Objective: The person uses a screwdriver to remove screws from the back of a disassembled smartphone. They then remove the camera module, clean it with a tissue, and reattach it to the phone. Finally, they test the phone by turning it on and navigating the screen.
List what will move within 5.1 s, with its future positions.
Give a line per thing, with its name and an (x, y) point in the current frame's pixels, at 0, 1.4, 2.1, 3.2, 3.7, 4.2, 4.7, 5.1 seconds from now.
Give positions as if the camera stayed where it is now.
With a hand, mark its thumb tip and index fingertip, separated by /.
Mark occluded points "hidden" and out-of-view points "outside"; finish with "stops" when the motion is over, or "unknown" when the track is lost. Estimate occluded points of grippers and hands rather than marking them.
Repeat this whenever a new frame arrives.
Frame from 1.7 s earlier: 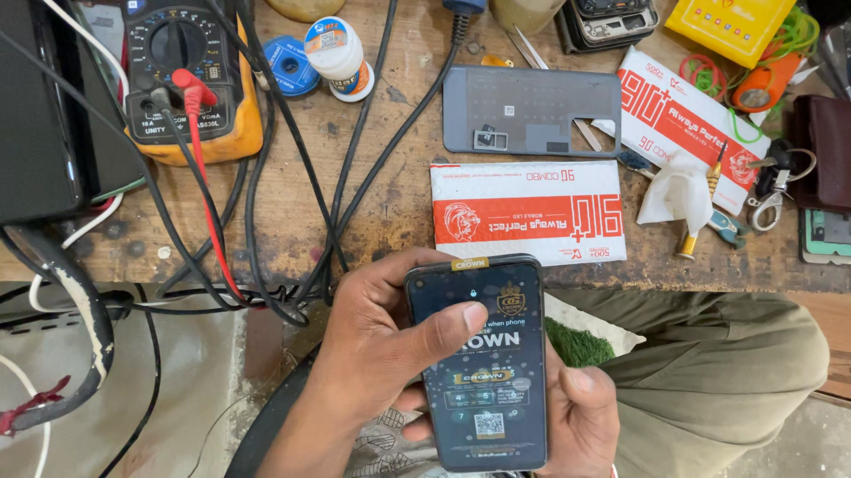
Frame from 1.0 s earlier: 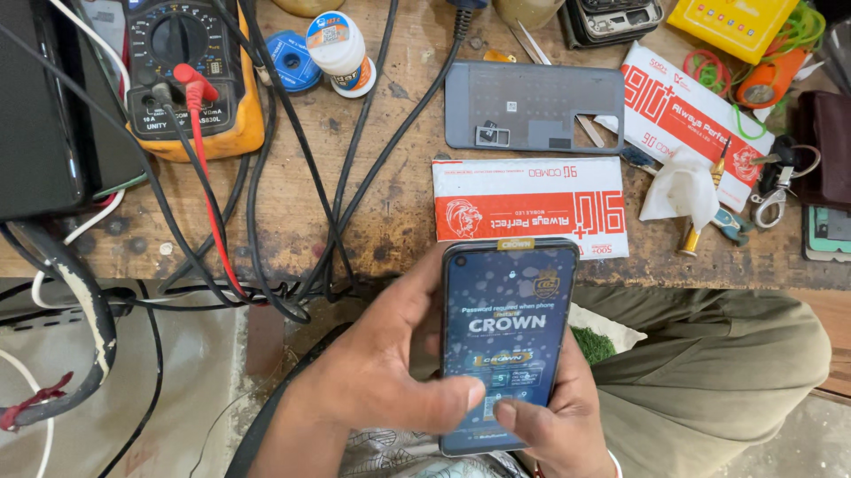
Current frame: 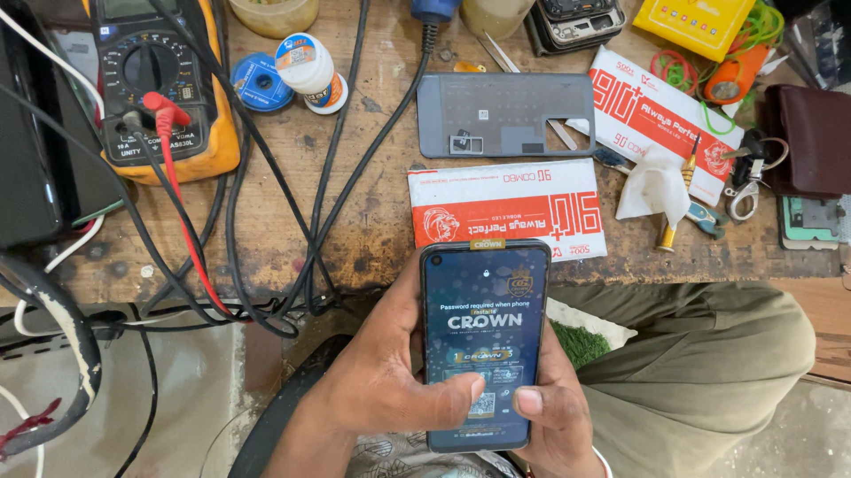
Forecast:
left hand: (473, 386)/(482, 257) (452, 371)/(470, 246) (459, 368)/(469, 239) (451, 343)/(469, 244) (423, 317)/(474, 248) (419, 311)/(470, 242) (419, 287)/(470, 239) (400, 255)/(471, 262)
right hand: (526, 391)/(495, 302) (505, 394)/(499, 301) (523, 398)/(499, 291) (490, 390)/(487, 296) (509, 389)/(485, 288) (486, 394)/(484, 286) (517, 397)/(471, 289) (496, 421)/(477, 289)

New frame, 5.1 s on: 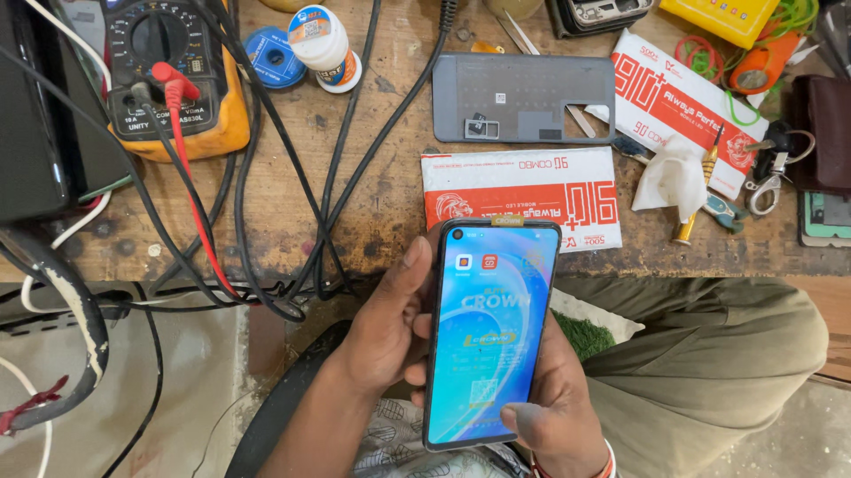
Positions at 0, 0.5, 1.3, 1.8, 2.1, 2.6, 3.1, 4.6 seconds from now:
smartphone with printed screen film: (489, 335) (491, 334) (504, 327) (443, 288) (441, 285) (440, 286) (442, 286) (444, 295)
left hand: (411, 247)/(482, 255) (428, 275)/(520, 226) (475, 306)/(527, 250) (360, 227)/(490, 213) (356, 231)/(482, 208) (360, 231)/(483, 207) (363, 237)/(486, 209) (365, 244)/(489, 218)
right hand: (506, 417)/(487, 282) (603, 319)/(497, 274) (531, 321)/(497, 294) (580, 327)/(507, 295) (571, 318)/(510, 300) (564, 319)/(510, 299) (532, 346)/(516, 286) (522, 363)/(513, 295)

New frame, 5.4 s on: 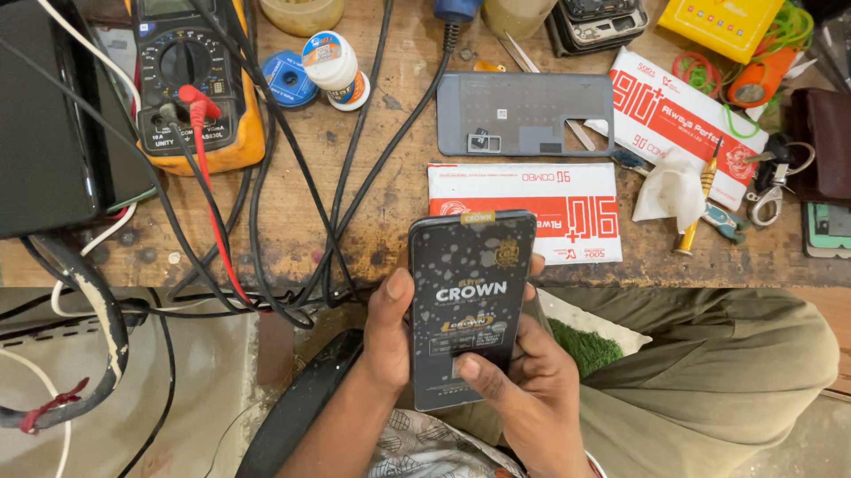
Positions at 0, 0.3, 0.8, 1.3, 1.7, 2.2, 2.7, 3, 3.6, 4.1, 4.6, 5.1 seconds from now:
smartphone with printed screen film: (468, 309) (462, 395) (534, 226) (473, 313) (399, 319) (383, 314) (366, 328) (423, 318) (469, 333) (478, 343) (470, 339) (482, 340)
SIM card tray: (485, 143) (485, 143) (485, 143) (485, 143) (485, 143) (484, 146) (483, 143) (481, 139) (499, 272) (535, 256) stops
left hand: (394, 267)/(506, 237) (247, 369)/(454, 363) (488, 284)/(469, 219) (485, 393)/(393, 243) (335, 379)/(343, 258) (321, 359)/(331, 253) (368, 390)/(338, 259) (474, 384)/(428, 273) (515, 396)/(491, 271) (511, 429)/(506, 254) (502, 418)/(497, 247) (526, 438)/(513, 261)
right hand: (469, 362)/(476, 318) (498, 369)/(513, 340) (583, 256)/(562, 219) (542, 332)/(545, 293) (532, 326)/(535, 283) (483, 156)/(483, 120) (489, 154)/(489, 131) (491, 147)/(501, 134) (516, 296)/(519, 266) (551, 275)/(569, 253) (545, 220)/(556, 202) (545, 288)/(559, 246)

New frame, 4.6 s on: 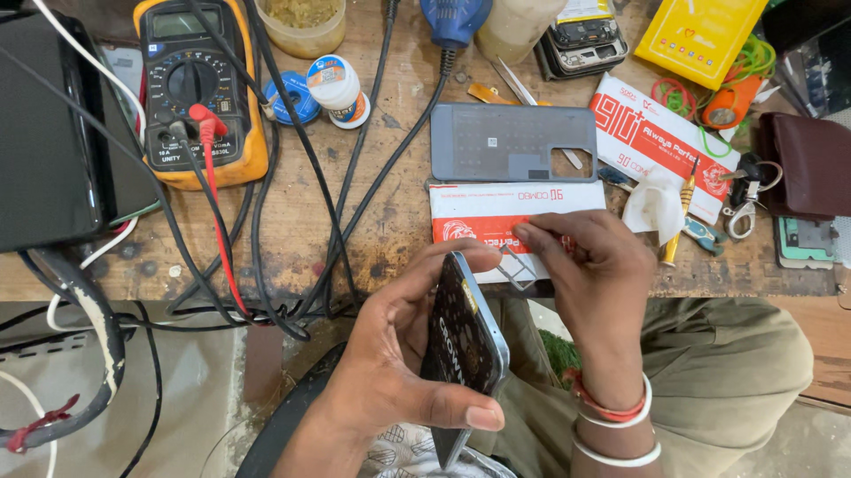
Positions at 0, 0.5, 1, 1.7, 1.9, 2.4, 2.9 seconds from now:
smartphone with printed screen film: (464, 351) (476, 350) (525, 370) (524, 370) (526, 365) (525, 375) (495, 407)
SIM card tray: (516, 271) (518, 268) (617, 319) (590, 346) (612, 342) (617, 345) (512, 377)
left hand: (498, 423)/(486, 263) (521, 441)/(502, 275) (530, 398)/(511, 355) (530, 393)/(533, 349) (520, 402)/(527, 347) (514, 406)/(522, 367) (492, 429)/(492, 402)
right hand: (528, 236)/(539, 219) (531, 300)/(543, 261) (616, 343)/(620, 328) (556, 394)/(598, 340) (578, 388)/(616, 336) (620, 372)/(627, 328) (532, 393)/(538, 365)

